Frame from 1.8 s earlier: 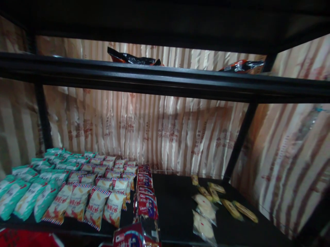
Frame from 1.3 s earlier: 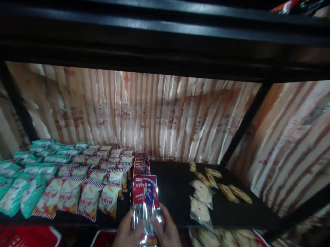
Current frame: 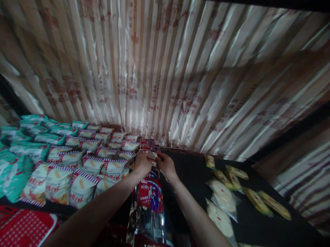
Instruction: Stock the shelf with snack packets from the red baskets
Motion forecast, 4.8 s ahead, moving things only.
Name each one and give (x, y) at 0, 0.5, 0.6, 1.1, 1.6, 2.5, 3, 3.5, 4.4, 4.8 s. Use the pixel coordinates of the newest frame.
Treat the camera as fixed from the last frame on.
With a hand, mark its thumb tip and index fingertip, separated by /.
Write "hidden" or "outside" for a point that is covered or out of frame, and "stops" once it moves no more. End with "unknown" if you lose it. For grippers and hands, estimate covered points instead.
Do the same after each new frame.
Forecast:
red and silver snack packet: (150, 152) (147, 146) (147, 146) (148, 146) (148, 144) (147, 141) stops
left hand: (148, 159)/(150, 157) (149, 156)/(149, 154) (149, 155)/(149, 155) (148, 155)/(149, 155) (150, 156)/(151, 155) outside outside outside outside outside
right hand: (158, 156)/(156, 154) (156, 151)/(153, 150) (156, 150)/(152, 150) (155, 150)/(153, 151) (155, 150)/(154, 147) outside outside outside outside outside

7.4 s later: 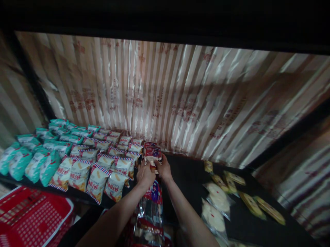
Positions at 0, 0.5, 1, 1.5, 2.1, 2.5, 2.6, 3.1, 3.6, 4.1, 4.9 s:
red and silver snack packet: (153, 158) (151, 155) (151, 154) stops
red and silver snack packet: hidden hidden hidden hidden hidden hidden hidden outside outside outside (139, 242)
left hand: (151, 170)/(150, 162) (149, 169)/(149, 164) (149, 170)/(149, 165) (153, 183)/(156, 180) outside outside outside outside outside outside outside/(124, 245)
right hand: (157, 160)/(160, 153) (154, 161)/(155, 158) (154, 163)/(154, 160) (158, 176)/(155, 172) outside/(155, 235) outside outside outside outside outside outside/(143, 245)

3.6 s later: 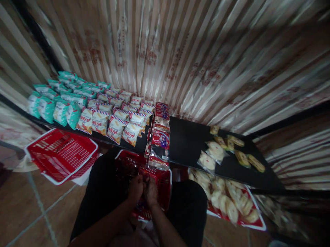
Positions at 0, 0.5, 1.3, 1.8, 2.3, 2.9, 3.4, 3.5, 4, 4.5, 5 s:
red and silver snack packet: (144, 187) (142, 184) (154, 165) (166, 149) (167, 131) (164, 124) (163, 124) (163, 123) (162, 124) (161, 123) (163, 125)
left hand: (140, 181)/(145, 180) (138, 183)/(142, 173) (143, 178)/(142, 167) (159, 155)/(155, 143) (163, 137)/(165, 129) (162, 131)/(163, 127) (162, 132)/(162, 128) (163, 132)/(162, 129) (164, 133)/(163, 126) (163, 134)/(161, 126) (164, 138)/(165, 131)
right hand: (147, 184)/(144, 180) (143, 182)/(138, 178) (160, 170)/(157, 168) (174, 158)/(179, 149) (173, 132)/(173, 129) (169, 130)/(167, 127) (168, 130)/(166, 128) (168, 129)/(166, 127) (168, 127)/(169, 123) (166, 126)/(169, 121) (176, 133)/(176, 130)

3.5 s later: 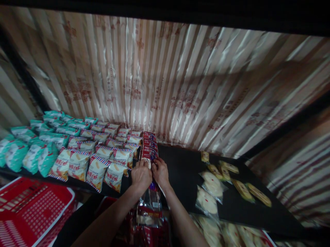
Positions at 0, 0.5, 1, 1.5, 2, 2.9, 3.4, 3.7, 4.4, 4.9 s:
red and silver snack packet: hidden hidden hidden hidden hidden (120, 242) (115, 232) (113, 243) (122, 241) (147, 210)
left hand: (148, 169)/(148, 164) (150, 170)/(149, 160) (149, 171)/(148, 160) (150, 177)/(151, 167) outside (115, 231)/(117, 227) outside/(125, 240) outside outside/(112, 239) (136, 218)/(138, 202)
right hand: (155, 164)/(153, 160) (155, 161)/(156, 156) (153, 159)/(155, 153) (163, 168)/(164, 163) (163, 246)/(159, 235) unknown

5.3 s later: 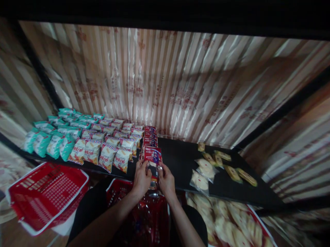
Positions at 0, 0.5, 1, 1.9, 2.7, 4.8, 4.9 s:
red and silver snack packet: (153, 166) (151, 160) (151, 160) (150, 161) (149, 159) (149, 162) (149, 162)
left hand: (147, 170)/(148, 161) (147, 164)/(148, 157) (151, 164)/(151, 156) (148, 164)/(145, 154) (147, 164)/(144, 155) stops
right hand: (160, 167)/(158, 163) (158, 163)/(156, 158) (157, 163)/(156, 159) (156, 160)/(156, 158) (155, 153)/(158, 150) (161, 131)/(156, 132) (161, 129)/(153, 131)

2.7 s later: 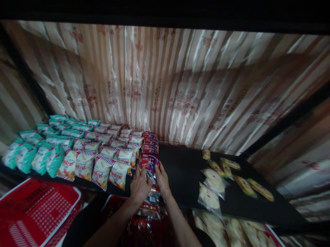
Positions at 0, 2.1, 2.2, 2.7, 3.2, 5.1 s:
left hand: (148, 179)/(144, 167) (145, 178)/(140, 167) (145, 178)/(141, 167) (145, 178)/(140, 168) (143, 177)/(137, 167) outside
right hand: (156, 165)/(159, 160) (162, 138)/(156, 139) (161, 137)/(154, 138) (164, 137)/(160, 137) (175, 170)/(168, 164) unknown

